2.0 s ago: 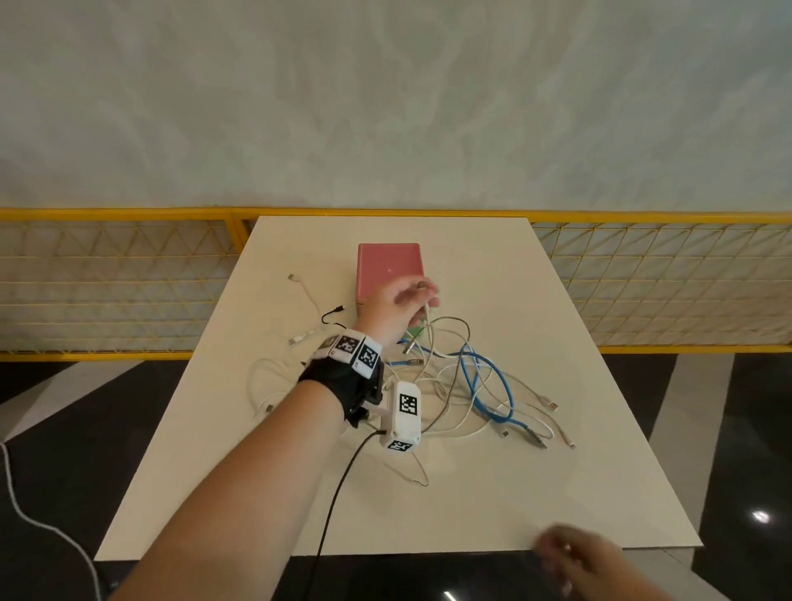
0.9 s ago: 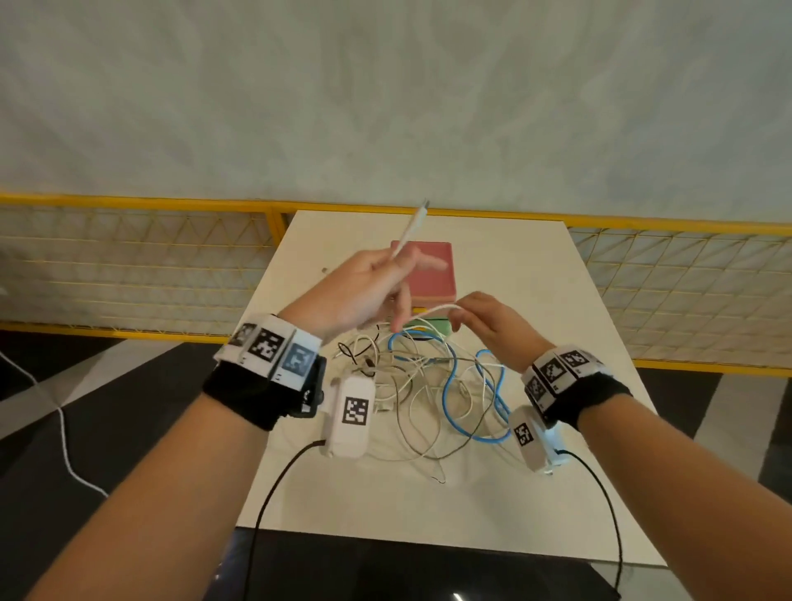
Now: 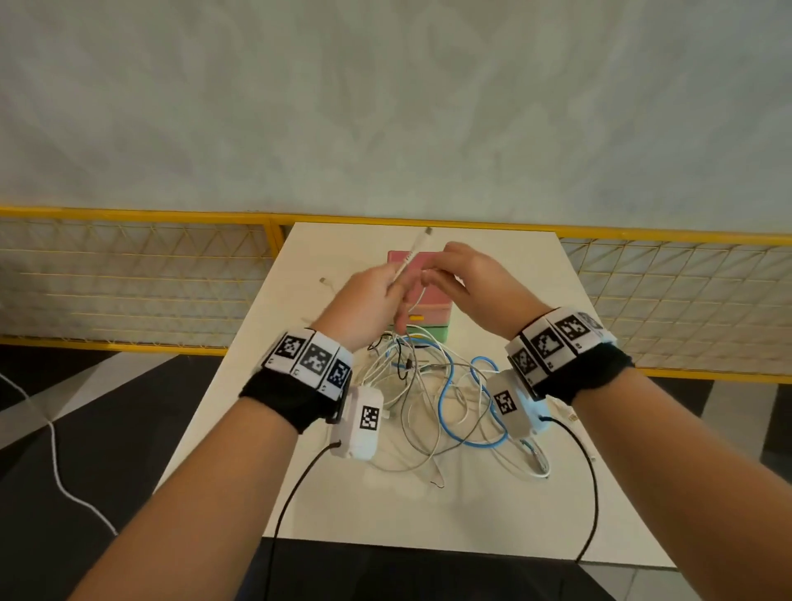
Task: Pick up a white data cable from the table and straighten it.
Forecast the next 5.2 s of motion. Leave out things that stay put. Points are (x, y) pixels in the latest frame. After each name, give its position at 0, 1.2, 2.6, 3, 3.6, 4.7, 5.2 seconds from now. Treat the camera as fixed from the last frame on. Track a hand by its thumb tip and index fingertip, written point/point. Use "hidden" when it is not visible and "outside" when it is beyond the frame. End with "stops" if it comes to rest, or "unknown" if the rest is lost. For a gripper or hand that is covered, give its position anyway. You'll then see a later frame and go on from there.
white data cable: (417, 297) (463, 299) (461, 520) (468, 489) (424, 463) (353, 564) (356, 545)
light gray data cable: hidden hidden hidden hidden hidden (411, 368) (454, 313)
left hand: (421, 266)/(422, 291) (445, 268)/(439, 251) (500, 451)/(494, 438) (441, 328)/(466, 373) (418, 293)/(439, 340) (381, 331)/(400, 355) (400, 335)/(411, 357)
right hand: (428, 271)/(422, 277) (460, 235)/(444, 207) (465, 459)/(431, 453) (471, 425)/(453, 451) (419, 399)/(417, 429) (424, 370)/(416, 361) (464, 331)/(448, 301)

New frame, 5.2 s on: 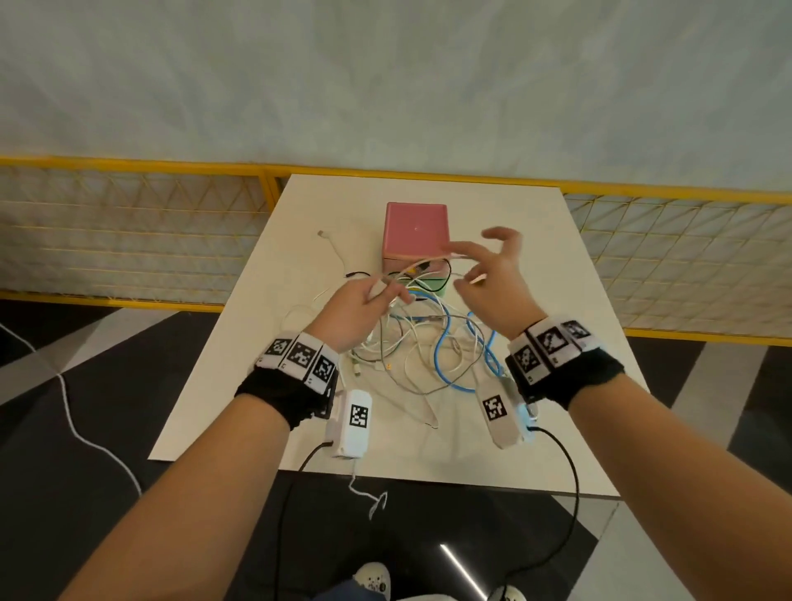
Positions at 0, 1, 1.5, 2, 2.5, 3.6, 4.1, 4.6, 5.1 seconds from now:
white data cable: (354, 471) (335, 446) (358, 451) (359, 398) (367, 461) (278, 452) (309, 453) (321, 446) (293, 444)
light gray data cable: (452, 258) (421, 248) (411, 239) (455, 313) (403, 307) (441, 264) (424, 240) (411, 221) (408, 234)
left hand: (397, 279)/(407, 302) (350, 213)/(370, 215) (407, 227)/(419, 237) (396, 293)/(414, 307) (365, 199)/(386, 188) (295, 158)/(309, 158) (370, 180)/(371, 196) (395, 205)/(387, 225) (402, 211)/(395, 233)
right hand: (461, 276)/(446, 246) (436, 244)/(424, 251) (434, 261)/(429, 266) (445, 227)/(432, 244) (411, 315)/(401, 328) (468, 294)/(460, 315) (443, 263)/(438, 287) (420, 230)/(411, 241) (409, 207)/(396, 209)

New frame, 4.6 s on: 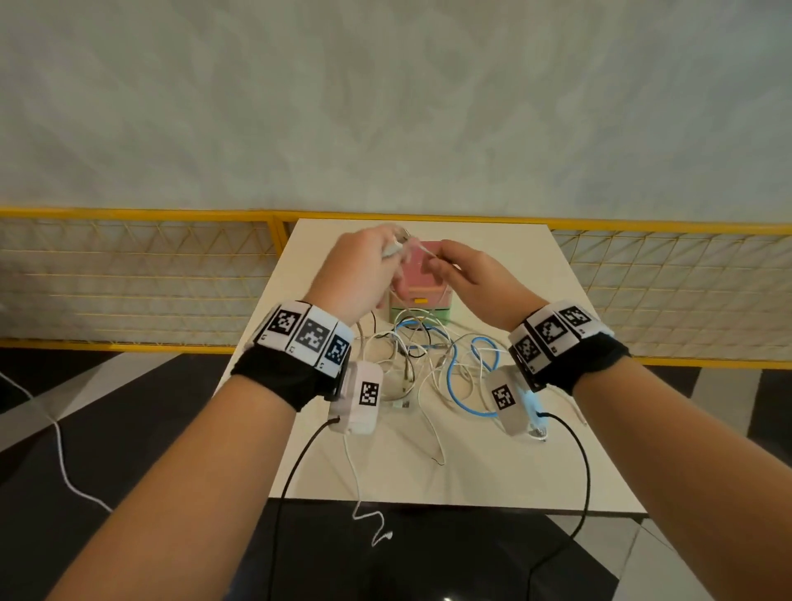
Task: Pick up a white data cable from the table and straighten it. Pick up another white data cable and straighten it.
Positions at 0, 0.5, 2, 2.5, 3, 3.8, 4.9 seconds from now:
white data cable: (351, 459) (325, 457) (450, 446) (382, 418) (344, 423) (359, 491) (345, 434)
light gray data cable: (426, 252) (423, 263) (450, 446) (382, 418) (344, 423) (348, 484) (332, 433)
thin white data cable: hidden hidden hidden (427, 402) (415, 398) (424, 344) (399, 278)
left hand: (413, 238)/(406, 256) (418, 244)/(412, 263) (436, 231)/(443, 273) (365, 260)/(351, 295) (369, 321)/(383, 355) (405, 293)/(403, 313) (420, 226)/(422, 248)
right hand: (433, 260)/(425, 270) (423, 240)/(411, 243) (432, 339)/(427, 369) (446, 448)/(419, 427) (406, 431)/(406, 424) (412, 317)/(406, 306) (431, 227)/(433, 240)

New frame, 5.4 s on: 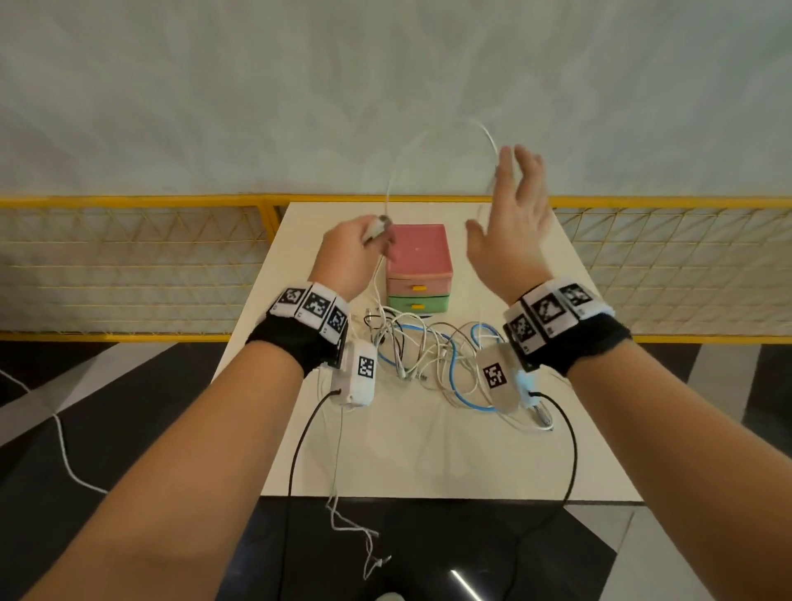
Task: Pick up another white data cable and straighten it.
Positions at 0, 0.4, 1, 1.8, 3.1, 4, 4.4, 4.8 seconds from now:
white data cable: (339, 440) (355, 436) (362, 459) (356, 442) (362, 448) (353, 445) (356, 457) (350, 462)
light gray data cable: (334, 440) (344, 436) (347, 460) (329, 447) (359, 448) (345, 445) (356, 457) (350, 462)
thin white data cable: (458, 121) (398, 165) (413, 189) (470, 192) (402, 301) (445, 253) (440, 259) (449, 263)
left hand: (387, 222)/(395, 241) (421, 211)/(423, 229) (415, 254)/(404, 206) (387, 243)/(393, 267) (381, 210)/(371, 172) (364, 199)/(366, 230) (421, 239)/(415, 262) (449, 263)/(435, 289)
right hand: (477, 224)/(503, 154) (407, 246)/(410, 226) (428, 194)/(417, 190) (465, 275)/(495, 239) (397, 300)/(391, 307) (473, 271)/(463, 290) (456, 266)/(453, 290) (446, 268)/(444, 291)

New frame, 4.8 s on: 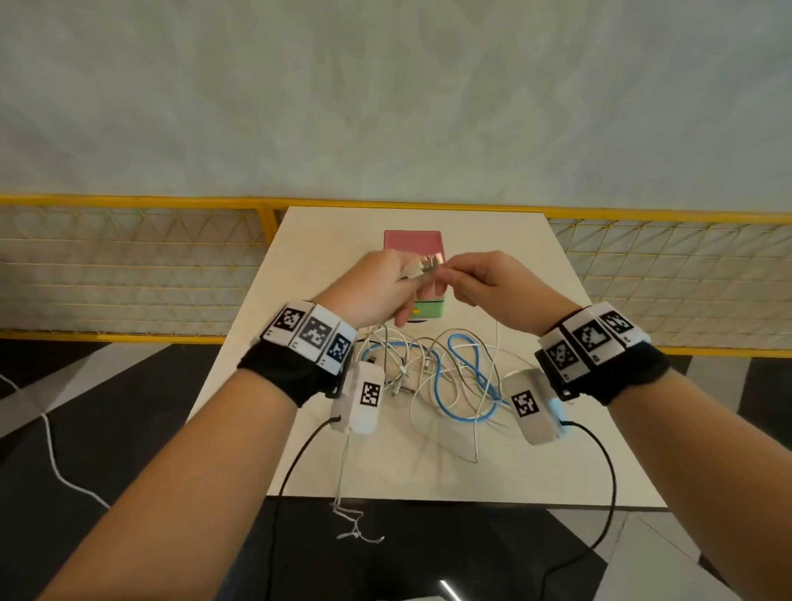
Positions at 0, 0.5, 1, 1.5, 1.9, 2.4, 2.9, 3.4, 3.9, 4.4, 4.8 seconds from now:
white data cable: (343, 459) (344, 457) (333, 468) (332, 471) (384, 374) (415, 362) (420, 408) (498, 357) (362, 415) (430, 465) (421, 450)
light gray data cable: (343, 459) (344, 457) (333, 468) (332, 471) (384, 374) (415, 362) (420, 408) (498, 357) (362, 415) (430, 465) (421, 450)
thin white data cable: (443, 266) (431, 250) (424, 264) (433, 318) (393, 459) (423, 372) (427, 408) (498, 357) (362, 415) (430, 465) (421, 450)
left hand: (444, 266)/(429, 292) (394, 226)/(396, 247) (418, 272)/(421, 284) (393, 238)/(398, 215) (445, 248)/(473, 316) (385, 208)/(440, 272) (455, 278)/(472, 319) (444, 264)/(439, 303) (460, 318)/(459, 356) (473, 317)/(470, 270) (427, 250)/(437, 296)
right hand: (441, 271)/(438, 293) (449, 266)/(440, 289) (430, 260)/(422, 274) (444, 328)/(440, 347) (426, 362)/(417, 335) (436, 396)/(436, 415) (449, 413)/(456, 437) (496, 419)/(494, 438) (472, 445)/(481, 369) (425, 369)/(423, 390) (417, 342)/(415, 370)

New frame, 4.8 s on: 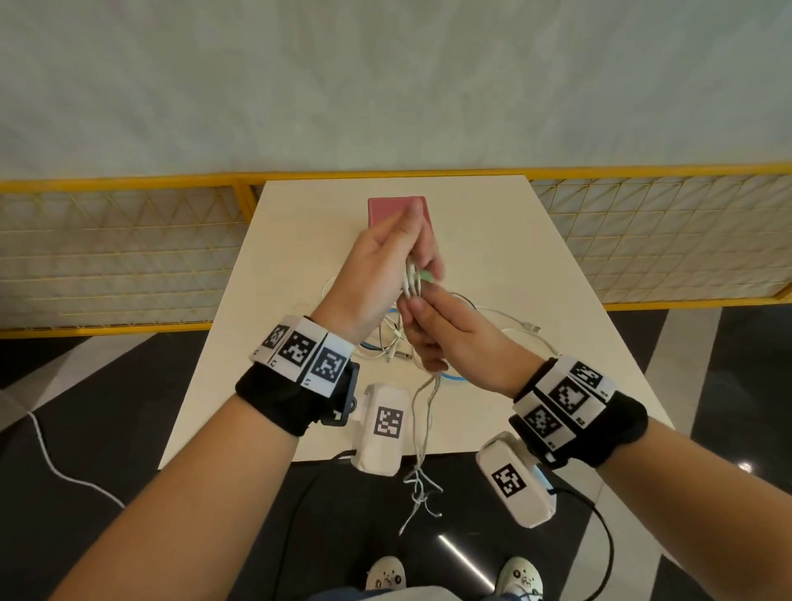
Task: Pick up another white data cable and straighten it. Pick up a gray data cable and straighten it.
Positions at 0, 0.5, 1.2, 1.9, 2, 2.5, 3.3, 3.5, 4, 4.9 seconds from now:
white data cable: (424, 397) (419, 373) (322, 326) (336, 343) (336, 341) (356, 325) (360, 365) (357, 364) (349, 397) (352, 407)
light gray data cable: (424, 397) (419, 373) (312, 328) (321, 346) (332, 342) (356, 325) (360, 365) (357, 364) (349, 397) (352, 407)
thin white data cable: (424, 397) (419, 373) (332, 330) (336, 343) (336, 341) (356, 325) (364, 365) (361, 363) (355, 396) (358, 407)
thick white USB cable: hidden hidden (359, 288) (390, 281) (396, 275) (409, 248) (392, 248) (389, 246) (414, 206) (330, 162)
left hand: (419, 200)/(431, 246) (310, 141)/(322, 201) (319, 224)/(331, 266) (332, 234)/(355, 253) (359, 234)/(374, 250) (395, 216)/(385, 196) (314, 93)/(326, 148) (339, 88)/(359, 113) (400, 182)/(397, 218) (402, 173)/(400, 207)
right hand: (413, 296)/(413, 322) (393, 326)/(392, 337) (361, 293)/(359, 274) (375, 244)/(365, 245) (385, 238)/(370, 241) (403, 235)/(394, 249) (407, 270)/(415, 290) (415, 270)/(424, 288) (426, 217)/(428, 239) (431, 215)/(438, 240)

